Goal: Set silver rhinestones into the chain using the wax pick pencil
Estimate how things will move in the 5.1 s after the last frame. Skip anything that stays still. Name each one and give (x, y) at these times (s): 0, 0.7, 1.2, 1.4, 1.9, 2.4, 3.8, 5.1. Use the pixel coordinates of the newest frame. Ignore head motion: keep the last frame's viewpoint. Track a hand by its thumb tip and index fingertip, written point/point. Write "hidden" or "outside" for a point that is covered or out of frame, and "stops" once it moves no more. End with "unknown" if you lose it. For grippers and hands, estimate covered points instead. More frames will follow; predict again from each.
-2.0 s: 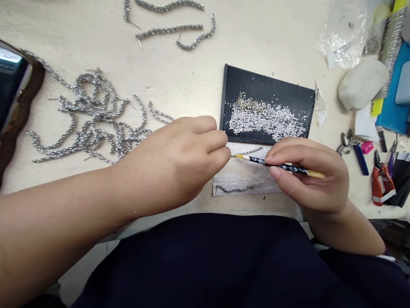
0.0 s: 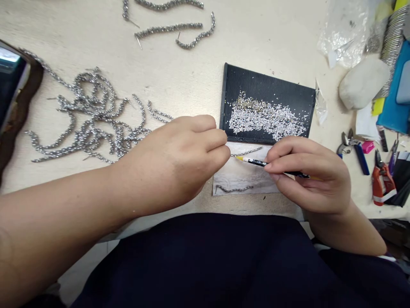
right hand: (273, 171)/(266, 177) (273, 171)/(265, 176) (273, 170)/(265, 176) (274, 170)/(265, 176) (272, 170)/(265, 176) (271, 169)/(266, 173) (267, 169)/(262, 173) (268, 166)/(267, 168)

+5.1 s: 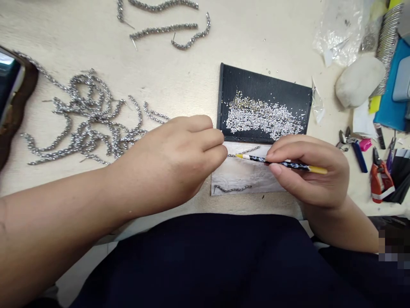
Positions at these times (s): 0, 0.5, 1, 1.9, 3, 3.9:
yellow-tipped wax pick pencil with dark patterned barrel: (281, 163) (281, 161) (283, 147) (285, 165) stops
right hand: (266, 165)/(264, 167) (266, 162)/(266, 161) (270, 149)/(267, 145) (270, 166)/(267, 170) (269, 164)/(268, 163) (271, 165)/(269, 165)

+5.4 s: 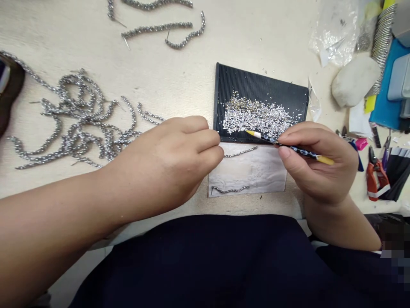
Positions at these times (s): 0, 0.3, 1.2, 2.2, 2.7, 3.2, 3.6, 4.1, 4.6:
yellow-tipped wax pick pencil with dark patterned barrel: (290, 147) (291, 149) (280, 164) (285, 162) (276, 168) (275, 168) (273, 169) (288, 160) (292, 145)
left hand: (207, 154)/(212, 161) (206, 153)/(211, 161) (206, 154)/(209, 163) (205, 155)/(205, 166) (206, 154)/(206, 166) (205, 154)/(209, 162) (205, 154)/(207, 165) (206, 154)/(210, 162) (205, 154)/(209, 162)
right hand: (277, 149)/(276, 144) (275, 152)/(277, 148) (267, 168)/(265, 171) (272, 164)/(269, 167) (267, 170)/(261, 178) (266, 170)/(262, 176) (264, 170)/(261, 175) (271, 162)/(270, 164) (279, 146)/(278, 144)

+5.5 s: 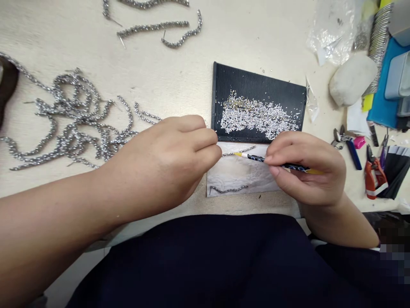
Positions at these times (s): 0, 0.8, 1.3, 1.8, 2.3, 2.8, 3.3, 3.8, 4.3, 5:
yellow-tipped wax pick pencil with dark patterned barrel: (279, 163) (277, 162) (293, 146) (277, 167) (274, 166) (286, 148) (285, 160) (280, 164) (278, 164) (287, 150)
right hand: (267, 166)/(265, 170) (266, 164)/(262, 169) (280, 145)/(278, 145) (268, 168)/(265, 175) (265, 166)/(261, 173) (272, 151)/(272, 149) (271, 161)/(270, 164) (269, 165)/(266, 170) (267, 166)/(264, 171) (273, 152)/(272, 152)

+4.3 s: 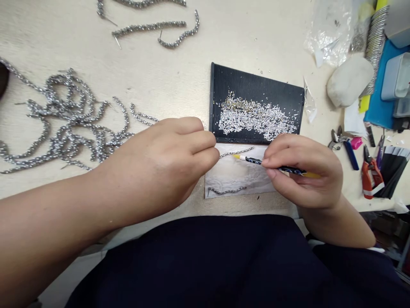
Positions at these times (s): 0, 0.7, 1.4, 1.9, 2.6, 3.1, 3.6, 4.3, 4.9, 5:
yellow-tipped wax pick pencil with dark patterned barrel: (276, 166) (285, 151) (283, 162) (282, 163) (285, 153) (281, 161) (284, 161) (286, 144) (280, 166) (282, 166)
right hand: (265, 168)/(262, 173) (271, 154)/(270, 154) (270, 163)/(269, 166) (269, 162)/(266, 167) (271, 156)/(269, 154) (269, 163)/(267, 170) (270, 163)/(267, 166) (273, 146)/(272, 144) (270, 169)/(266, 175) (271, 168)/(266, 175)

